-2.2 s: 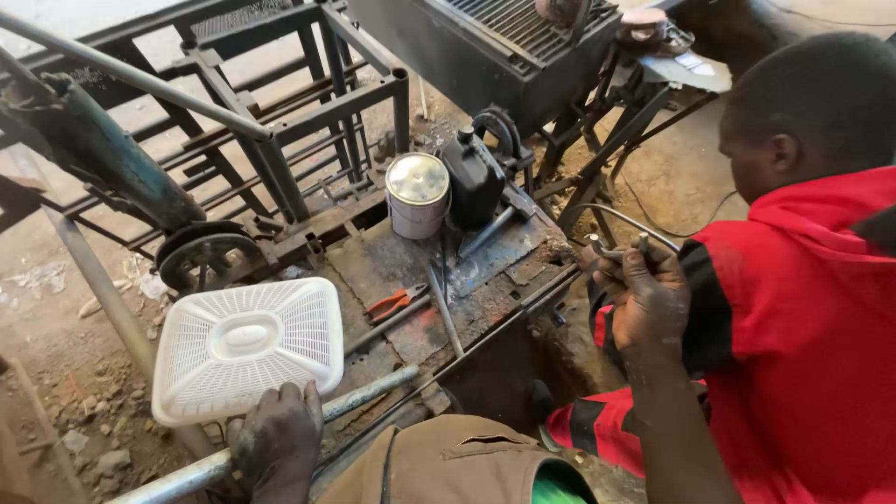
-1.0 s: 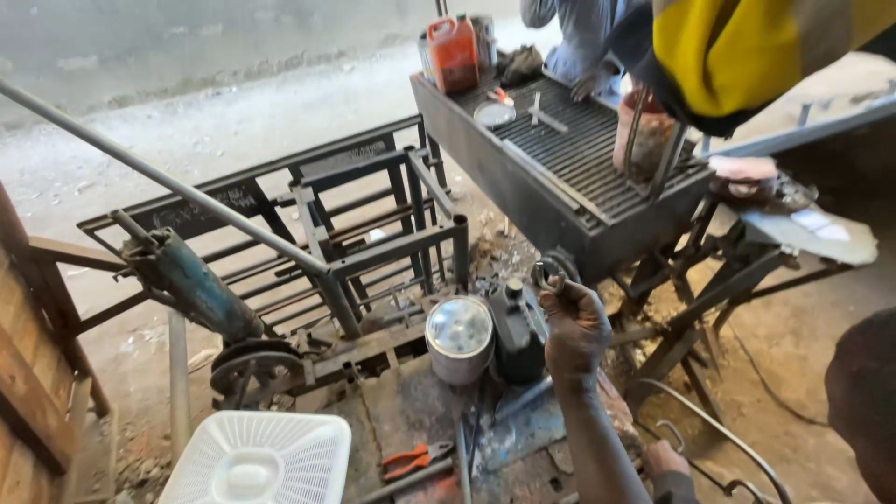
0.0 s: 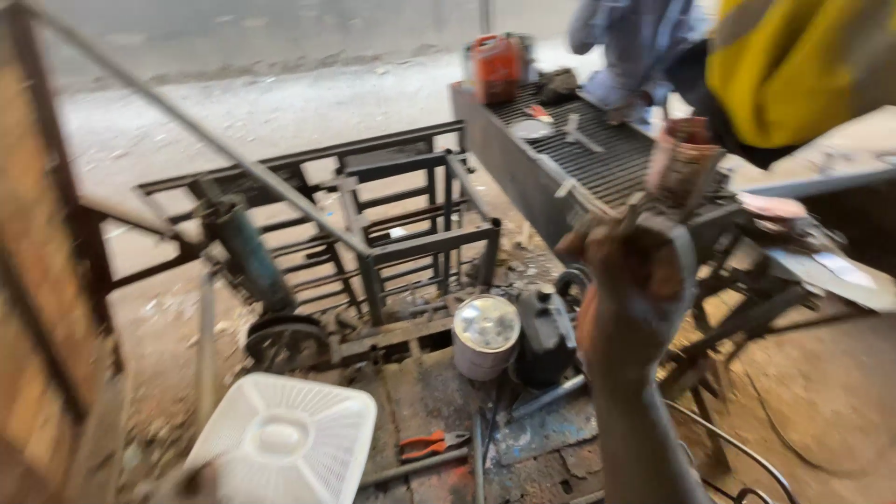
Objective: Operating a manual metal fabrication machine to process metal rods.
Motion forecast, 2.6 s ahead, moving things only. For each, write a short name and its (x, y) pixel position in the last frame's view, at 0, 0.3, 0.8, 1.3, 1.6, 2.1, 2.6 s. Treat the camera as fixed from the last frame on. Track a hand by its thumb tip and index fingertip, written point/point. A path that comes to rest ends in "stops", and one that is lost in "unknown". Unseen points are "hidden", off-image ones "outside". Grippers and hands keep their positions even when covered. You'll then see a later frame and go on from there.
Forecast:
small U-shaped bent metal rod: (610, 218) (445, 373) (463, 388) (403, 397) (383, 396) (404, 395) (449, 381)
right hand: (596, 232)/(597, 239) (457, 373)/(459, 353) (473, 387)/(461, 376) (448, 428)/(448, 403) (417, 443)/(413, 439) (488, 401)/(484, 404) (465, 369)/(444, 372)

